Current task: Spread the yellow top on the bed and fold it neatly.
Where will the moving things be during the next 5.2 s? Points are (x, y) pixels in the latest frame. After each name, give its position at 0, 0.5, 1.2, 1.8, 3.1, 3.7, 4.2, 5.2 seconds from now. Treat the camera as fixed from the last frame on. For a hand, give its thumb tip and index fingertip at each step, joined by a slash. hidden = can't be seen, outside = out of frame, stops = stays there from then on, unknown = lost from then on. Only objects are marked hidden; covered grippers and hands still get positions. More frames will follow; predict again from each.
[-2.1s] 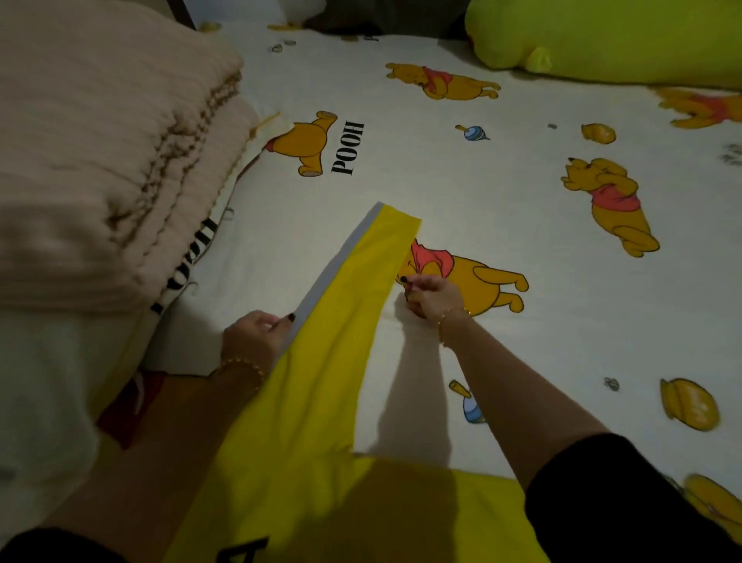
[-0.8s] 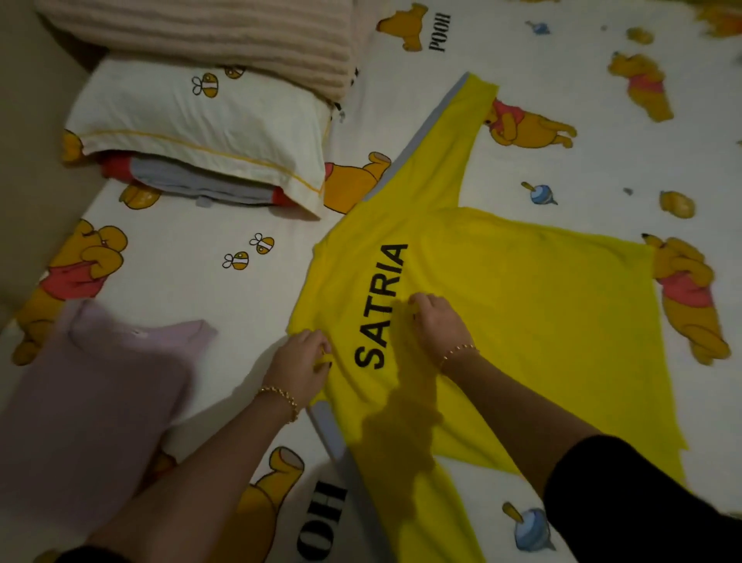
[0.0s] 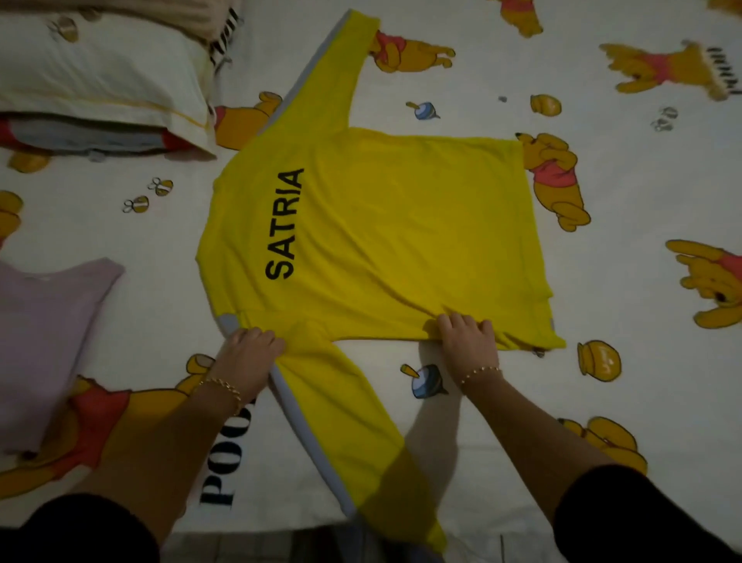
yellow long-sleeved top: (373, 236) (386, 246) (385, 255) (378, 253) (379, 251) (386, 248) (386, 248) (380, 254)
left hand: (244, 381)/(268, 364) (259, 386)/(288, 372) (398, 369)/(396, 364) (430, 282)/(424, 284) (399, 143)/(392, 143) (398, 155)/(397, 143) (337, 294)/(343, 284) (301, 424)/(298, 430)
right hand: (457, 357)/(450, 336) (486, 393)/(478, 374) (523, 384)/(512, 366) (529, 264)/(541, 265) (522, 150)/(526, 156) (511, 157)/(511, 150) (447, 297)/(446, 292) (356, 459)/(355, 480)

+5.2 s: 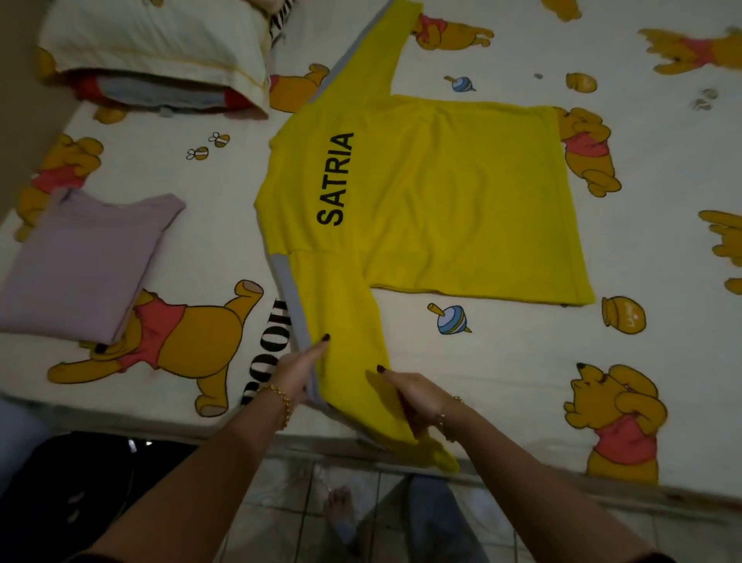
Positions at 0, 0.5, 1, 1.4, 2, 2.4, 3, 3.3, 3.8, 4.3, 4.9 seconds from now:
yellow long-sleeved top: (412, 200) (412, 202) (412, 202) (411, 194) (412, 188) (419, 219) (418, 195) (416, 192) (410, 183) stops
left hand: (330, 337)/(326, 348) (304, 387)/(297, 400) (268, 344)/(297, 300) (277, 299)/(322, 260) (275, 310)/(321, 273) (292, 299)/(312, 285) (296, 208)/(301, 195) (295, 187)/(300, 186) (309, 176)/(311, 172) (354, 185)/(357, 187) (342, 180)/(334, 188)
right hand: (378, 369)/(375, 393) (408, 409)/(407, 411) (456, 337)/(456, 317) (478, 305)/(478, 288) (525, 305)/(520, 298) (527, 327)/(520, 318) (516, 233)/(515, 224) (458, 227)/(463, 223) (370, 216)/(386, 228) (358, 216)/(357, 216) (449, 199)/(439, 215)

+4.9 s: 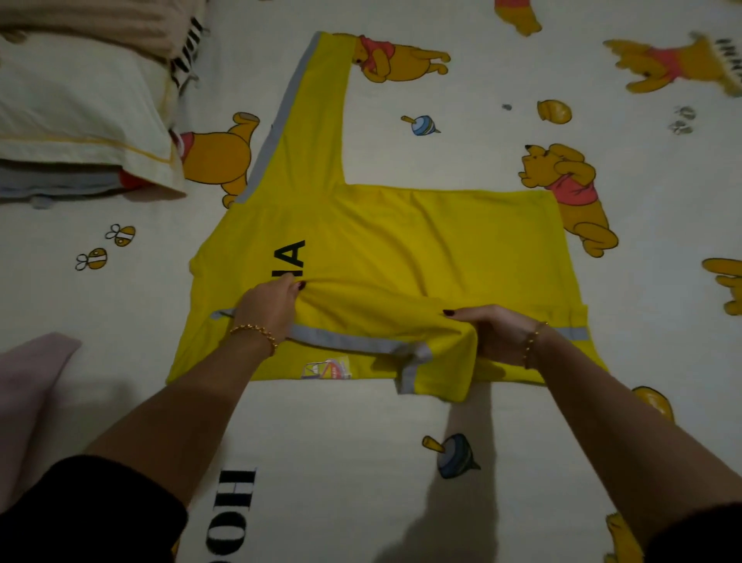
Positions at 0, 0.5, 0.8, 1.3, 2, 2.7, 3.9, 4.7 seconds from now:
yellow long-sleeved top: (383, 282) (394, 282) (395, 281) (393, 282) (400, 285) (400, 340) (403, 405) (400, 397)
left hand: (294, 279)/(286, 286) (331, 296)/(310, 265) (339, 341)/(349, 293) (351, 351)/(362, 306) (381, 387)/(392, 332) (252, 449)/(314, 384) (328, 318)/(345, 282) (349, 333)/(341, 286)
right hand: (440, 320)/(424, 317) (485, 292)/(488, 250) (475, 321)/(471, 279) (535, 330)/(523, 301) (480, 386)/(479, 328) (567, 432)/(542, 392) (513, 310)/(500, 280) (479, 322)/(489, 280)

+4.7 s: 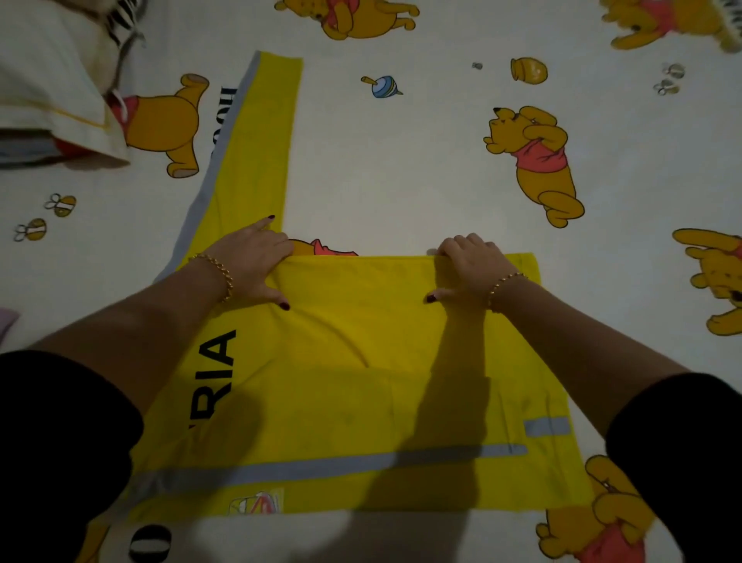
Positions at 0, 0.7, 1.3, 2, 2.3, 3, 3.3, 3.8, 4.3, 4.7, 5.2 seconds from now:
yellow long-sleeved top: (342, 371) (333, 426) (337, 427) (335, 430) (340, 431) (336, 428) (335, 428) (315, 447) (338, 459) (339, 437) (341, 433)
left hand: (290, 306)/(286, 258) (286, 472)/(275, 443) (331, 365)/(331, 340) (396, 433)/(391, 388) (364, 427)/(353, 382) (145, 367)/(157, 355) (142, 360)/(158, 343) (239, 413)/(234, 400) (219, 426)/(224, 399) (232, 535)/(218, 525) (262, 437)/(252, 430)
right hand: (427, 296)/(442, 253) (485, 461)/(488, 434) (486, 349)/(483, 337) (480, 435)/(488, 386) (499, 431)/(503, 385) (196, 324)/(179, 296) (202, 328)/(202, 314) (286, 375)/(305, 353) (439, 388)/(454, 378) (486, 469)/(479, 442) (474, 405)/(471, 382)

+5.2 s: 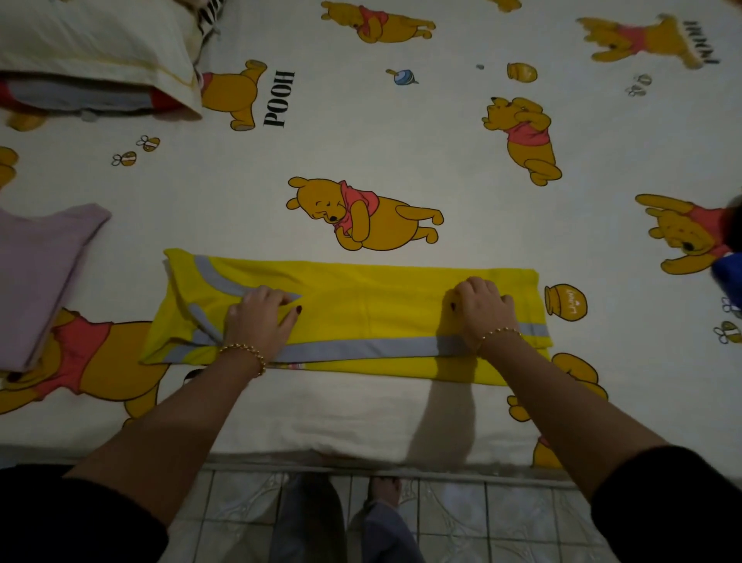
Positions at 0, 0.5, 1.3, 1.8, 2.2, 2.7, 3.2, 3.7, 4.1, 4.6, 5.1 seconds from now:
yellow long-sleeved top: (354, 318) (349, 318) (341, 318) (372, 319) (345, 316) (337, 317) (311, 310) (288, 304) (276, 304) (326, 135) (359, 254)
left hand: (293, 308)/(285, 306) (310, 294)/(307, 281) (379, 315)/(373, 283) (417, 320)/(420, 309) (396, 294)/(411, 316) (387, 326)/(384, 326) (361, 270)/(365, 286) (242, 289)/(242, 290) (231, 300)/(214, 290) (280, 240)/(281, 232) (313, 270)/(306, 268)
right hand: (461, 301)/(460, 287) (479, 309)/(475, 276) (509, 317)/(545, 317) (546, 319)/(565, 329) (441, 301)/(437, 295) (457, 304)/(472, 312) (403, 271)/(388, 286) (324, 294)/(353, 302) (302, 293)/(324, 287) (356, 181)/(355, 152) (396, 289)/(405, 265)

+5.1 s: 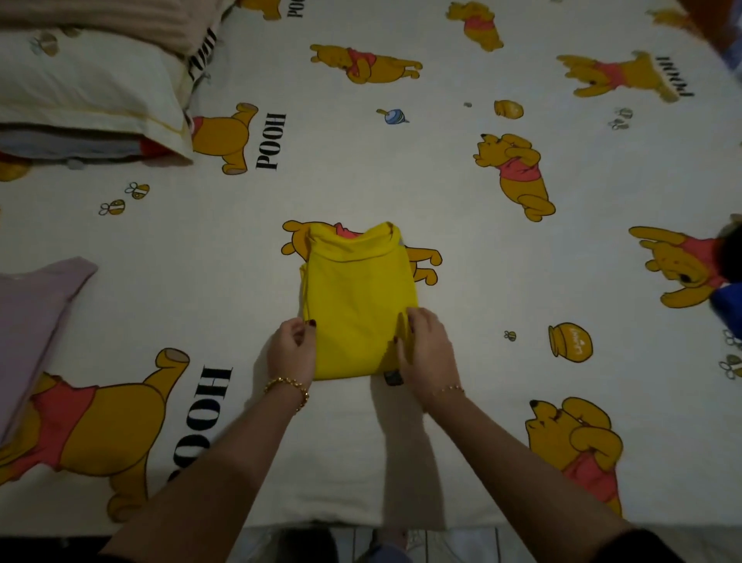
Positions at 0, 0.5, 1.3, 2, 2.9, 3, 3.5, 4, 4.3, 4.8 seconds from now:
yellow long-sleeved top: (358, 302) (364, 305) (370, 358) (367, 361) (363, 344) (363, 349) (363, 349) (363, 359) (365, 355) (364, 347)
left hand: (311, 322)/(304, 319) (307, 323)/(314, 334) (301, 359)/(310, 387) (303, 350)/(308, 389) (302, 284)/(298, 299) (304, 289)/(299, 301) (301, 365)/(305, 399) (307, 371)/(292, 353) (351, 375)/(327, 338) (306, 308)/(292, 305)
right hand: (398, 338)/(407, 312) (424, 311)/(422, 321) (441, 355)/(442, 390) (432, 348)/(432, 382) (422, 276)/(418, 290) (419, 281)/(418, 299) (429, 355)/(423, 387) (413, 370)/(424, 339) (394, 371)/(412, 334) (414, 298)/(421, 296)

